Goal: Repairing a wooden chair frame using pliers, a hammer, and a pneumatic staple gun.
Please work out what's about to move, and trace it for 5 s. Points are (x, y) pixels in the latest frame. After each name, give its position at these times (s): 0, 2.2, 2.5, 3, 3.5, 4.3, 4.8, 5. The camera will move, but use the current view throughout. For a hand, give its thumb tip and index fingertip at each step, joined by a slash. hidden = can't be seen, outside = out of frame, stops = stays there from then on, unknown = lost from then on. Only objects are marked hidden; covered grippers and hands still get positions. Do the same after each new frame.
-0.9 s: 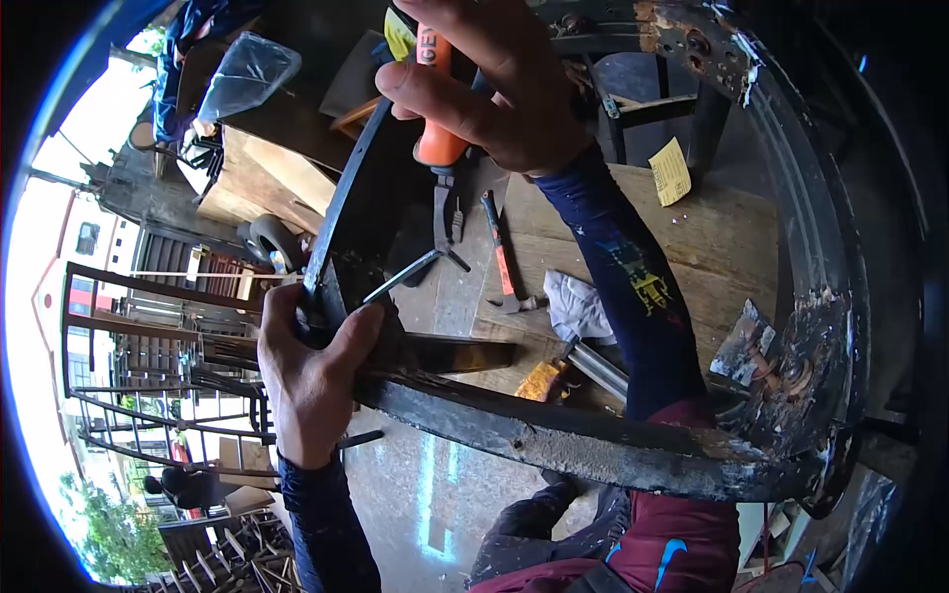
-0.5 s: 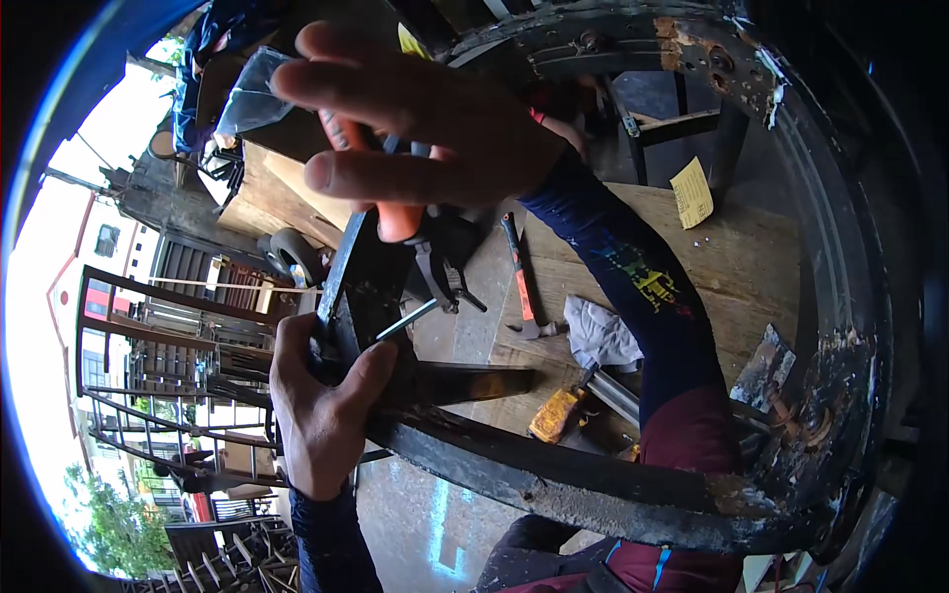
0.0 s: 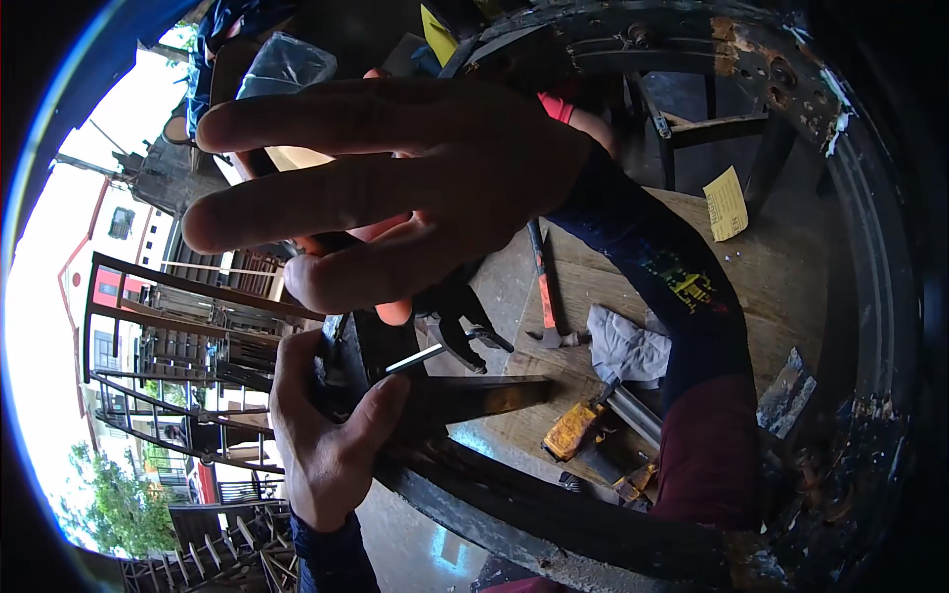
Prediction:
orange-handled pliers: (389, 296) (669, 239) (635, 287) (620, 306) (634, 320) (677, 368) (661, 356) (692, 329)
L-shaped metal hex key: (421, 356) (421, 356) (421, 356) (484, 338) (479, 339) (421, 356) (411, 356) (428, 354)
black wooden chair frame: (623, 296) (655, 214) (578, 214) (552, 188) (537, 205) (493, 223) (529, 190) (581, 178)
left hand: (399, 381)/(340, 341) (440, 349)/(380, 335) (445, 358)/(383, 343) (443, 370)/(379, 344) (440, 372)/(377, 348) (452, 375)/(379, 343) (458, 374)/(390, 348) (451, 360)/(388, 344)
right hand: (352, 267)/(291, 290) (680, 272)/(643, 214) (641, 311)/(617, 266) (607, 320)/(600, 285) (607, 334)/(625, 323) (653, 422)/(684, 421) (628, 417)/(681, 442) (668, 395)/(688, 391)

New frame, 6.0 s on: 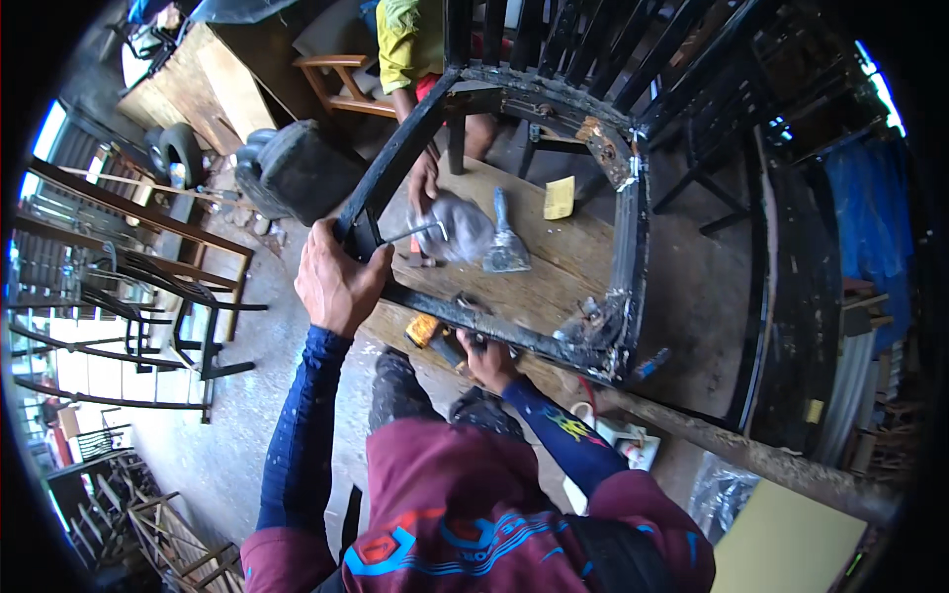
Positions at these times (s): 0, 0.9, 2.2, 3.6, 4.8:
orange-handled pliers: (469, 204) (414, 203) (435, 226) (423, 223) (664, 312)
black wooden chair frame: (522, 200) (492, 227) (502, 207) (515, 211) (510, 198)
left hand: (385, 248)/(341, 229) (381, 256)/(332, 232) (384, 254)/(334, 230) (382, 250)/(332, 223) (356, 242)/(343, 219)
right hand: (465, 334)/(466, 319) (385, 191)/(405, 171) (418, 235)/(426, 230) (406, 231)/(411, 215) (623, 316)/(628, 302)

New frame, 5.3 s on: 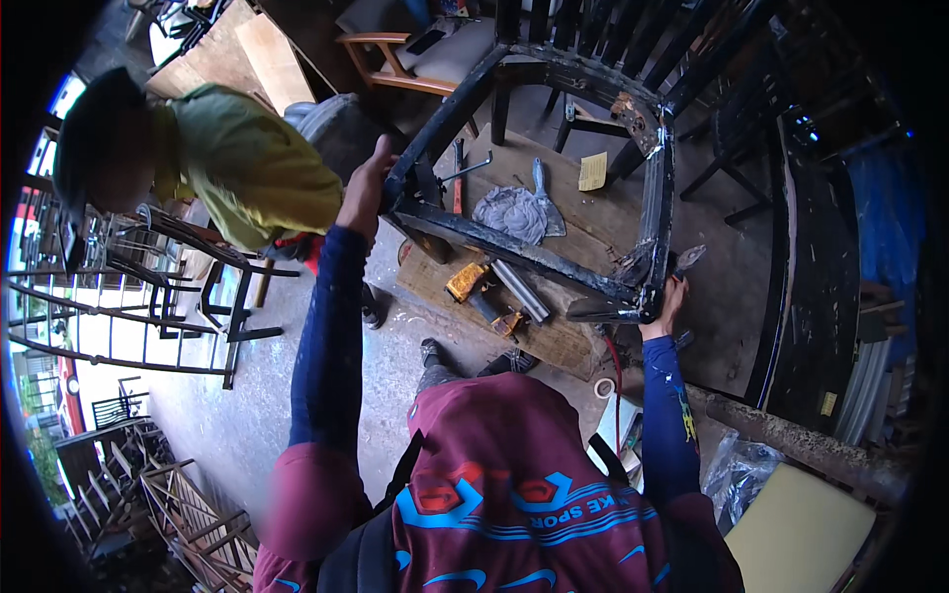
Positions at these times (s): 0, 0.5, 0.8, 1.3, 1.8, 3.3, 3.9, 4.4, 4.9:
orange-handled pliers: (676, 267) (608, 371) (525, 317) (650, 237) (585, 159) (472, 187) (474, 190) (494, 126) (504, 122)
L-shaped metal hex key: (466, 170) (466, 170) (466, 170) (466, 170) (466, 170) (463, 168) (468, 168) (480, 162) (486, 161)
black wooden chair frame: (549, 148) (557, 157) (559, 163) (556, 149) (556, 143) (554, 163) (555, 161) (537, 168) (536, 166)
left hand: (380, 137)/(415, 157) (421, 141)/(415, 165) (424, 146)/(407, 169) (437, 180)/(373, 153) (440, 191)/(400, 162) (435, 189)/(386, 165) (434, 189)/(388, 165) (436, 184)/(387, 161) (447, 181)/(397, 159)
right hand: (641, 281)/(655, 264) (595, 354)/(606, 342) (524, 329)/(530, 309) (601, 260)/(606, 225) (568, 176)/(564, 165) (451, 190)/(460, 192) (458, 196)/(462, 187) (467, 116)/(512, 97) (465, 103)/(503, 107)

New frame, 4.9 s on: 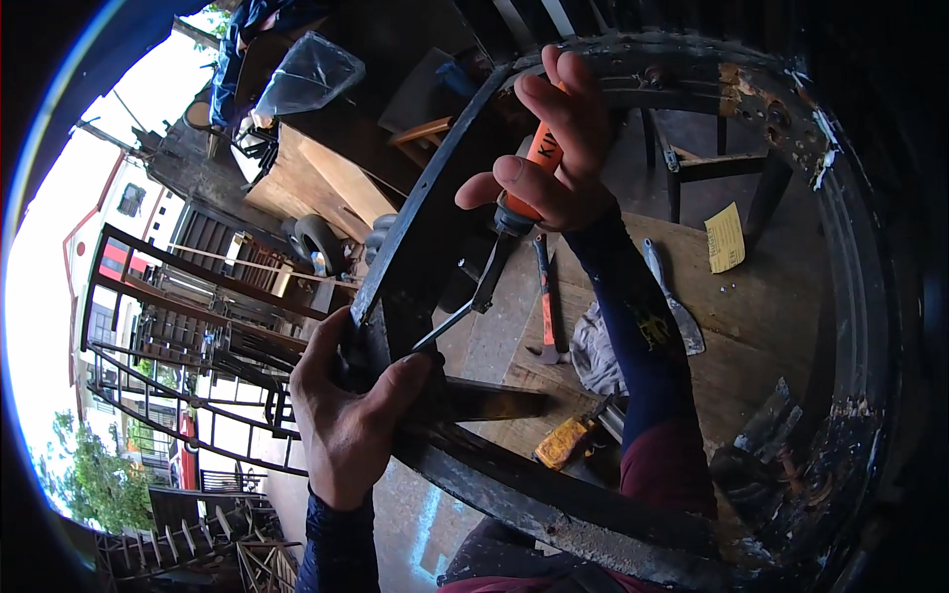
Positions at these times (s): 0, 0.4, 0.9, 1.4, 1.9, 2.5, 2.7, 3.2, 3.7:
orange-handled pliers: (519, 205) (515, 216) (491, 217) (481, 204) (504, 213) (491, 217) (510, 230) (531, 294) (577, 296)
L-shaped metal hex key: (446, 325) (443, 329) (437, 337) (412, 319) (425, 327) (436, 323) (446, 317) (470, 325) (487, 315)
black wooden chair frame: (615, 274) (615, 275) (616, 278) (614, 272) (611, 270) (604, 272) (604, 267) (607, 261) (639, 229)
left hand: (422, 358)/(371, 316) (420, 357)/(364, 313) (419, 356)/(367, 311) (423, 356)/(366, 311) (427, 357)/(366, 308) (422, 353)/(367, 307) (425, 349)/(367, 307) (439, 348)/(373, 305) (440, 347)/(379, 302)
right hand: (451, 192)/(482, 177) (478, 158)/(479, 174) (458, 158)/(463, 167) (466, 129)/(433, 123) (442, 143)/(476, 148) (451, 202)/(471, 161) (483, 241)/(495, 193) (539, 297)/(543, 270) (592, 319)/(593, 293)

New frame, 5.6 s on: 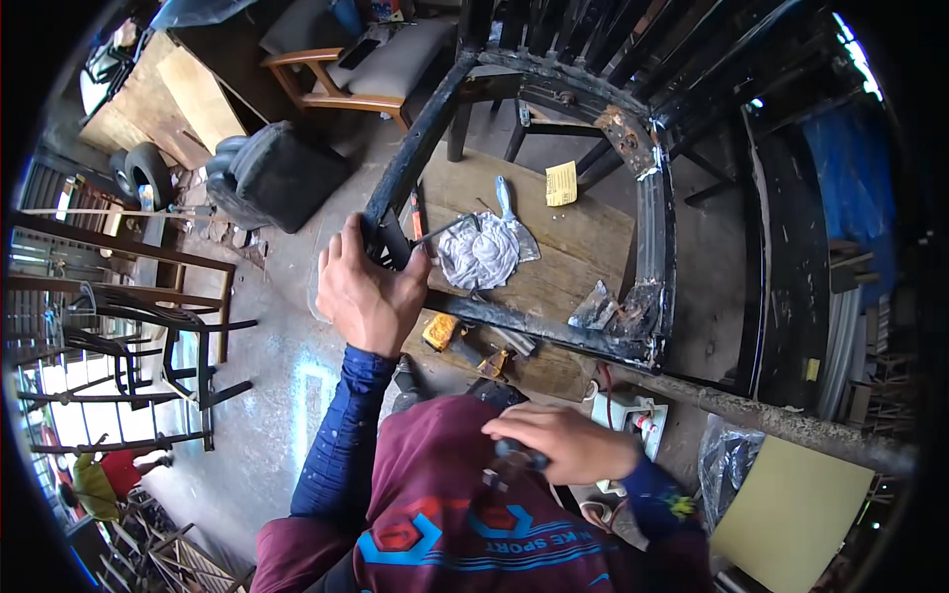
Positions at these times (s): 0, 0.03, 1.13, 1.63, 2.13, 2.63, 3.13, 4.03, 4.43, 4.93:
orange-handled pliers: (512, 460) (533, 462) (523, 221) (539, 190) (526, 185) (535, 194) (542, 198) (577, 192) (554, 202) (540, 188)
black wooden chair frame: (541, 178) (542, 176) (523, 165) (527, 160) (526, 163) (516, 161) (505, 173) (532, 177) (538, 181) (532, 169)
left hand: (411, 252)/(358, 215) (411, 250)/(358, 214) (419, 254)/(365, 216) (425, 256)/(367, 216) (422, 251)/(365, 214) (423, 243)/(374, 223) (424, 239)/(379, 230) (421, 246)/(371, 218) (418, 238)/(367, 211) (421, 239)/(367, 209)
right hand: (528, 441)/(490, 407) (552, 457)/(505, 424) (537, 239)/(537, 233) (548, 213)/(525, 190) (534, 165)/(502, 133) (533, 180)/(530, 155) (551, 196)/(551, 181) (546, 226)/(520, 176) (567, 196)/(538, 143) (556, 176)/(534, 137)

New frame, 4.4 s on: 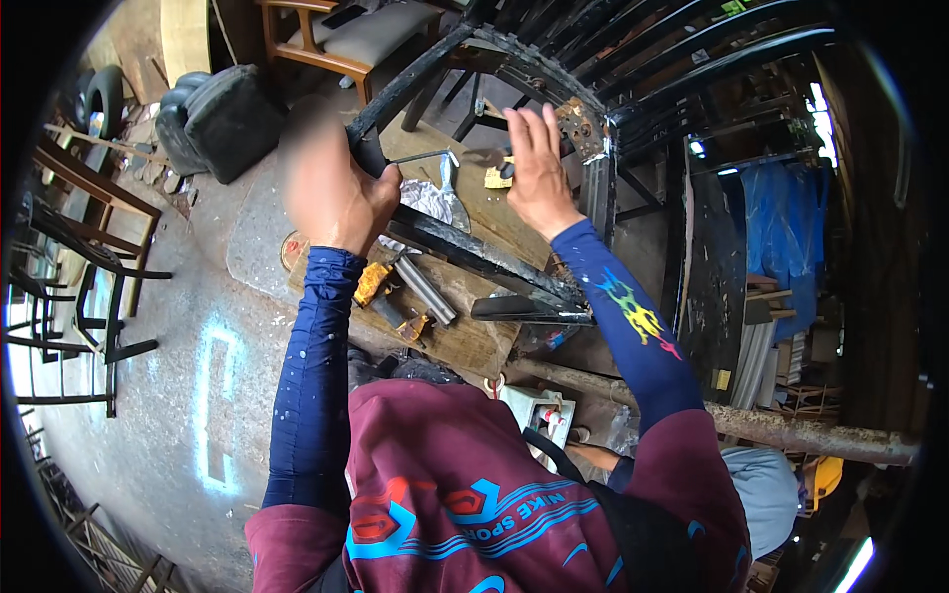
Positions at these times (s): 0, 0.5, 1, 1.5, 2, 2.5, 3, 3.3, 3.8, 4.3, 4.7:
orange-handled pliers: (507, 168) (501, 150) (494, 152) (488, 163) (490, 164) (488, 157) (474, 152) (450, 152) (434, 147) (525, 137) hidden
L-shaped metal hex key: (421, 156) (422, 157) (421, 158) (418, 157) (417, 161) (410, 167) (418, 167) (395, 161) (389, 152) (379, 155) (379, 155)
black wooden chair frame: (507, 136) (506, 124) (500, 118) (502, 121) (498, 125) (485, 109) (515, 135) (505, 141) (503, 140) (501, 143) (495, 146)
left hand: (383, 166)/(343, 129) (386, 167)/(343, 129) (391, 162)/(352, 137) (390, 167)/(349, 134) (386, 174)/(342, 137) (385, 181)/(338, 135) (387, 181)/(346, 134) (365, 174)/(322, 135) (386, 164)/(309, 129) (356, 171)/(311, 132) (357, 169)/(308, 126)
right hand: (520, 166)/(508, 113) (516, 144)/(509, 103) (499, 144)/(503, 130) (499, 168)/(509, 142) (520, 173)/(523, 154) (533, 168)/(521, 155) (508, 167)/(506, 156) (477, 168)/(479, 155) (456, 163)/(459, 157) (542, 162)/(556, 121) (408, 274)/(415, 254)

